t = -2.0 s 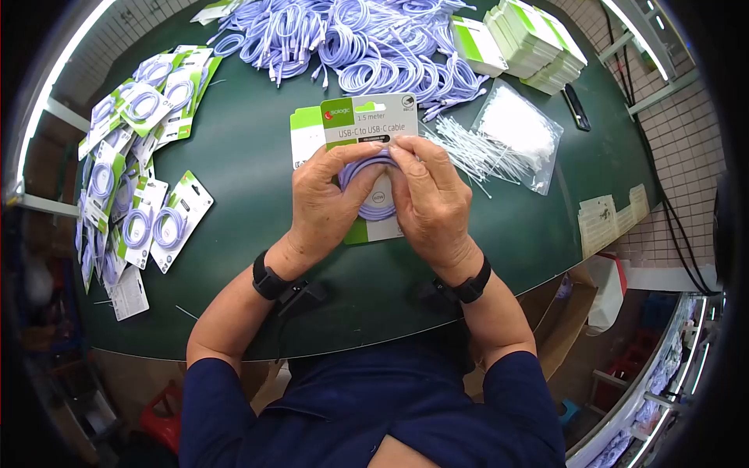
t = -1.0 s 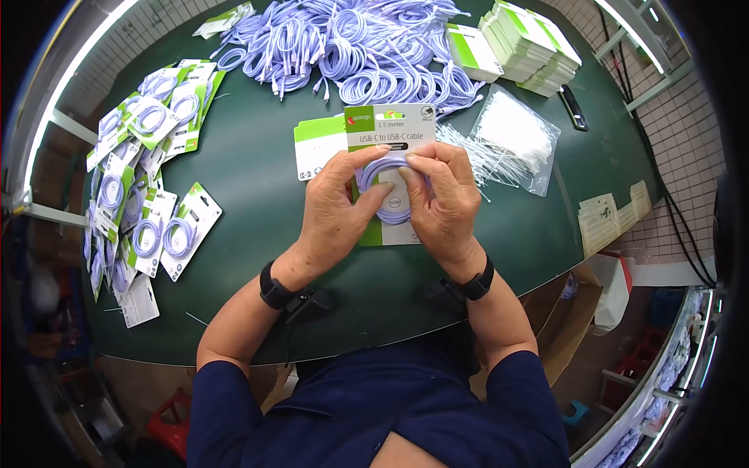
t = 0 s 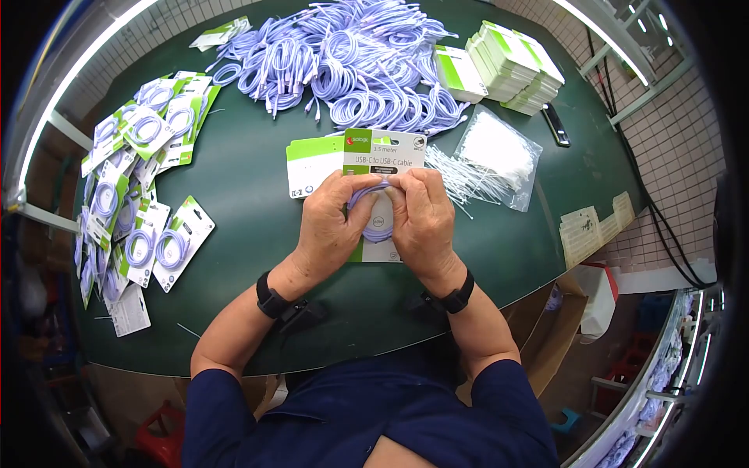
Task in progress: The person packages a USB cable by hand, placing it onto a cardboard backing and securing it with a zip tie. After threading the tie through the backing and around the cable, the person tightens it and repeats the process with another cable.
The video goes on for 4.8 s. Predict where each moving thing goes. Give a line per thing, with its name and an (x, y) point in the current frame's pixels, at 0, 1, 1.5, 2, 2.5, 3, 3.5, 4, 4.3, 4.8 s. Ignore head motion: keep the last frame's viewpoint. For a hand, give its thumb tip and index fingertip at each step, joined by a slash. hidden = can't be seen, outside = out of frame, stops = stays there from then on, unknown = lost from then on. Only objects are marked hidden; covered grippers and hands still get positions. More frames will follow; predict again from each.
green and white cardboard backing card: (382, 197) (365, 189) (366, 188) (383, 182) (377, 174) (351, 208) (360, 209) (368, 209) (369, 208) (342, 182)
coiled lavender USB cable: (377, 211) (368, 203) (365, 202) (380, 192) (368, 188) (360, 216) (364, 211) (372, 214) (375, 213) (348, 184)
left hand: (371, 195)/(376, 181) (357, 185)/(365, 167) (361, 189)/(363, 165) (369, 204)/(369, 178) (345, 203)/(344, 182) (349, 197)/(325, 147) (351, 202)/(345, 182) (362, 201)/(355, 181) (363, 201)/(356, 182) (317, 168)/(316, 158)
right hand: (390, 189)/(393, 180) (380, 209)/(376, 178) (381, 204)/(383, 178) (396, 193)/(398, 175) (435, 169)/(454, 136) (373, 216)/(373, 194) (376, 203)/(379, 190) (385, 195)/(383, 196) (387, 193)/(384, 194) (431, 177)/(440, 169)

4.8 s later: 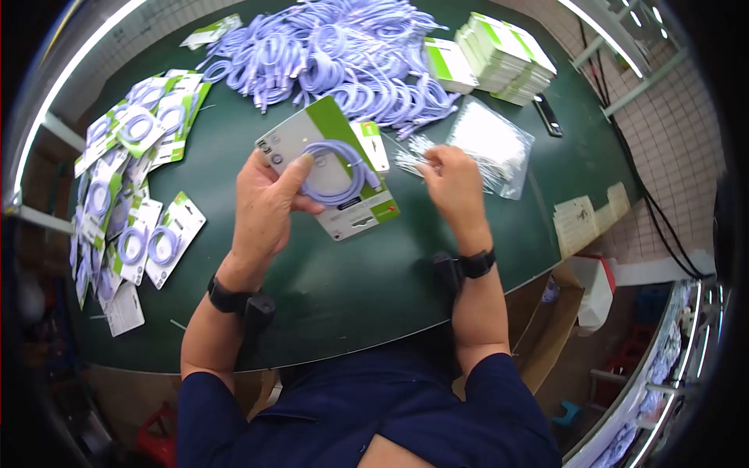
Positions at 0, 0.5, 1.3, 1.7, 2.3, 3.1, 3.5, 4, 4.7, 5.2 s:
green and white cardboard backing card: (328, 170) (322, 165) (311, 159) (334, 171) (326, 164) (327, 168) (327, 170) stops
white zip tie: hidden hidden (428, 173) (412, 198) (405, 173) (404, 157) (399, 166) (387, 207) (395, 191) (386, 206)
left hand: (302, 156)/(301, 147) (297, 151)/(299, 141) (307, 174)/(296, 157) (341, 193)/(335, 178) (336, 190)/(328, 177) unknown
right hand: (420, 166)/(429, 158) (433, 170)/(436, 170) (438, 142)/(439, 142) (409, 162)/(405, 157) (391, 177)/(387, 161) (400, 162)/(401, 163) (400, 169)/(399, 164) (372, 200)/(376, 193) (374, 193)/(380, 187) (369, 203)/(372, 198)

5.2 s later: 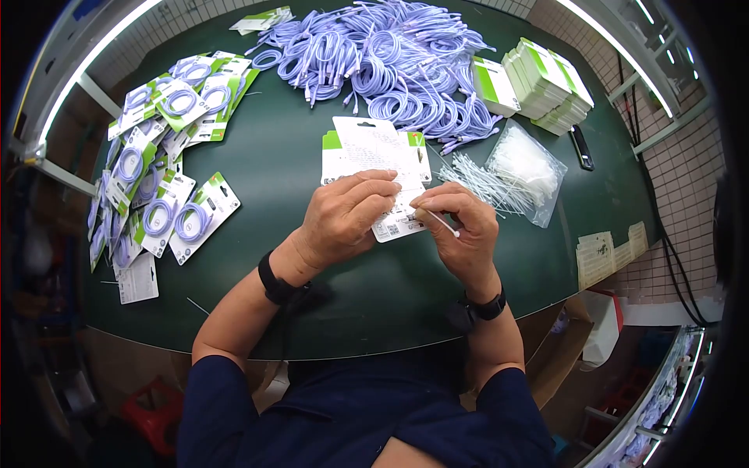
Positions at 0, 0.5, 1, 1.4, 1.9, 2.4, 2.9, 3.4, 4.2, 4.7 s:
green and white cardboard backing card: (379, 178) (378, 179) (397, 280) (451, 325) (355, 205) (364, 209) (376, 216) (373, 216) (378, 217) (386, 214)
coiled lavender USB cable: hidden hidden hidden (435, 338) (360, 202) (365, 205) (377, 214) (375, 212) (377, 214) (386, 215)
white zip tie: (434, 216) (433, 226) (478, 277) (426, 241) (358, 196) hidden hidden hidden (377, 181) (390, 197)
left hand: (396, 214)/(386, 205) (385, 212)/(389, 205) (418, 297)/(418, 300) (441, 327)/(426, 315) (336, 145)/(332, 151) (343, 150)/(344, 153) (360, 164)/(360, 164) (357, 166)/(362, 162) (365, 169)/(371, 163) (384, 181)/(384, 166)
right hand: (418, 211)/(423, 207) (418, 214)/(421, 209) (450, 291)/(449, 287) (456, 300)/(454, 298) (377, 207)/(363, 199) (367, 212)/(356, 195) (388, 205)/(378, 201) (380, 217)/(377, 204) (384, 206)/(380, 199) (395, 198)/(401, 196)

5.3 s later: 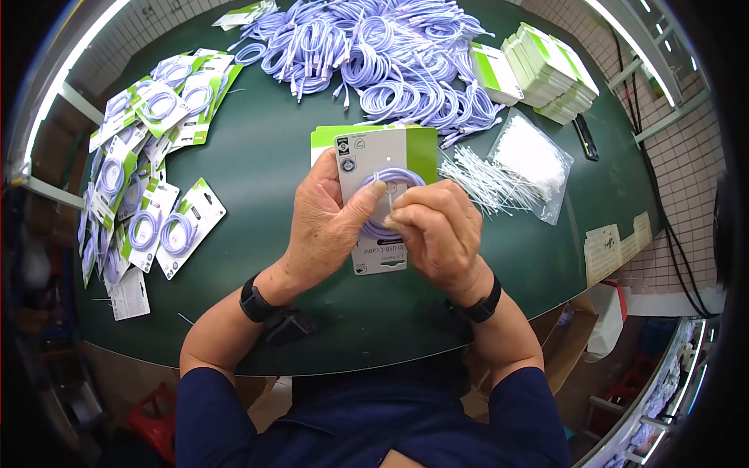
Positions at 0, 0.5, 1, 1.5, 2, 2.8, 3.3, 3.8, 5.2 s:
green and white cardboard backing card: (387, 201) (382, 196) (383, 192) (386, 199) (393, 209) (397, 218) (397, 214) stops
coiled lavender USB cable: (392, 204) (385, 198) (385, 195) (389, 199) (392, 208) (398, 218) stops
white zip tie: (390, 205) (392, 199) (394, 196) (388, 198) (397, 195) (418, 176) (406, 194) (403, 197) (409, 198)
left hand: (381, 187)/(375, 150) (373, 178)/(369, 146) (372, 174)/(368, 145) (380, 180)/(376, 153) (388, 186)/(386, 165) (393, 195)/(389, 167) (391, 197)/(387, 166) (393, 198)/(388, 168) (398, 203)/(390, 173)
right hand: (392, 211)/(405, 210) (397, 228)/(410, 226) (403, 233)/(421, 226) (392, 225)/(406, 218) (400, 204)/(403, 184) (417, 193)/(413, 182) (412, 212)/(410, 206) (410, 210)/(414, 199) (418, 192)/(418, 180)

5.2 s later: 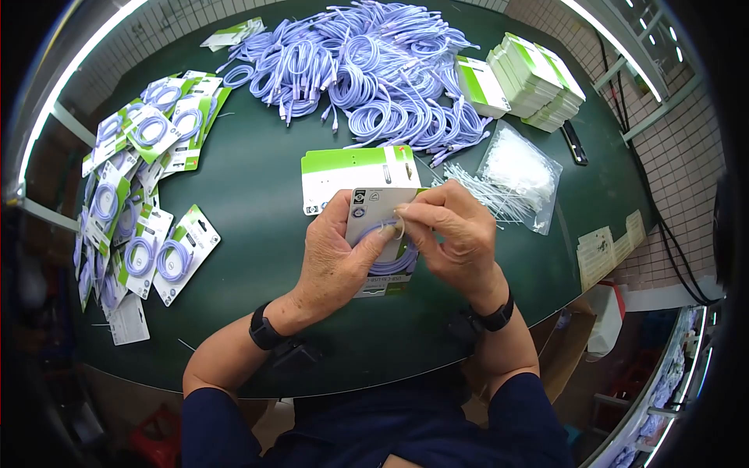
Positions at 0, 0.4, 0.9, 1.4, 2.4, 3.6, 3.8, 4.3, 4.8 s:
green and white cardboard backing card: (384, 241) (408, 257) (415, 262) (409, 267) (410, 278) (413, 292) (408, 292) (400, 271) (379, 265)
coiled lavender USB cable: (386, 247) (407, 264) (413, 271) (407, 276) (411, 284) (413, 295) (408, 295) (403, 283) (373, 265)
white zip tie: (400, 225) (409, 248) (421, 261) (416, 226) (404, 233) (413, 223) (412, 235) (405, 220) (431, 226)
left hand: (389, 229)/(381, 200) (405, 252)/(398, 216) (411, 265)/(404, 232) (407, 274)/(403, 230) (407, 275)/(400, 243) (419, 270)/(406, 235) (413, 280)/(411, 261) (396, 259)/(389, 241) (365, 236)/(356, 213)
right hand: (409, 218)/(408, 207) (423, 208)/(413, 208) (426, 230)/(419, 229) (416, 204)/(417, 209) (404, 210)/(403, 214) (413, 198)/(413, 204) (412, 201)/(411, 206) (413, 199)/(411, 203) (443, 191)/(436, 190)

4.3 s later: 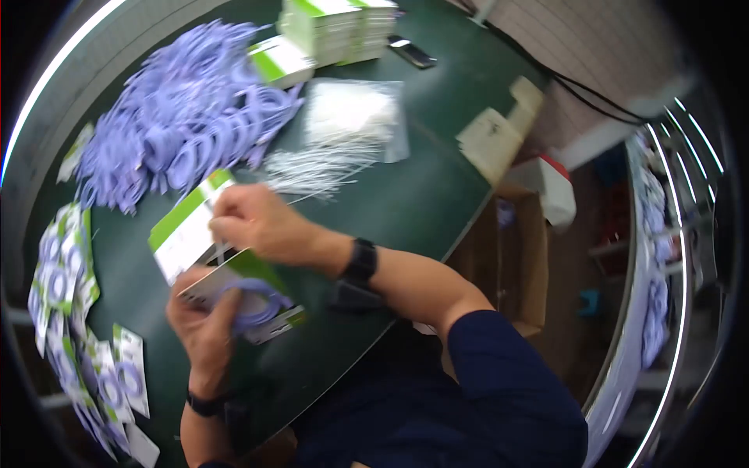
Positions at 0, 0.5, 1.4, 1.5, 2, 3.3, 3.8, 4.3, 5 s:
green and white cardboard backing card: (243, 296) (231, 298) (201, 293) (200, 279) (186, 271) (208, 246) (200, 246) (200, 258) (198, 261)
coiled lavender USB cable: (253, 304) (225, 302) (206, 296) (204, 282) (184, 267) (203, 245) (200, 251) (199, 260) (194, 259)
white zip tie: (221, 249) (236, 242) (186, 270) (184, 255) (164, 236) (194, 213) (196, 219) (192, 225) (180, 227)
left hand: (232, 288)/(217, 277) (196, 285)/(181, 270) (185, 279)/(167, 253) (182, 273)/(166, 246) (171, 268)/(168, 242) (227, 278)/(216, 268) (224, 290)/(219, 273) (223, 301)/(212, 285) (176, 257)/(176, 248)
right hand: (214, 227)/(219, 230) (220, 209)/(221, 209) (205, 266)/(194, 253) (206, 251)/(197, 232) (196, 279)/(187, 255) (211, 226)/(205, 225) (193, 233)/(198, 184) (204, 236)/(201, 210) (200, 253)/(196, 213)

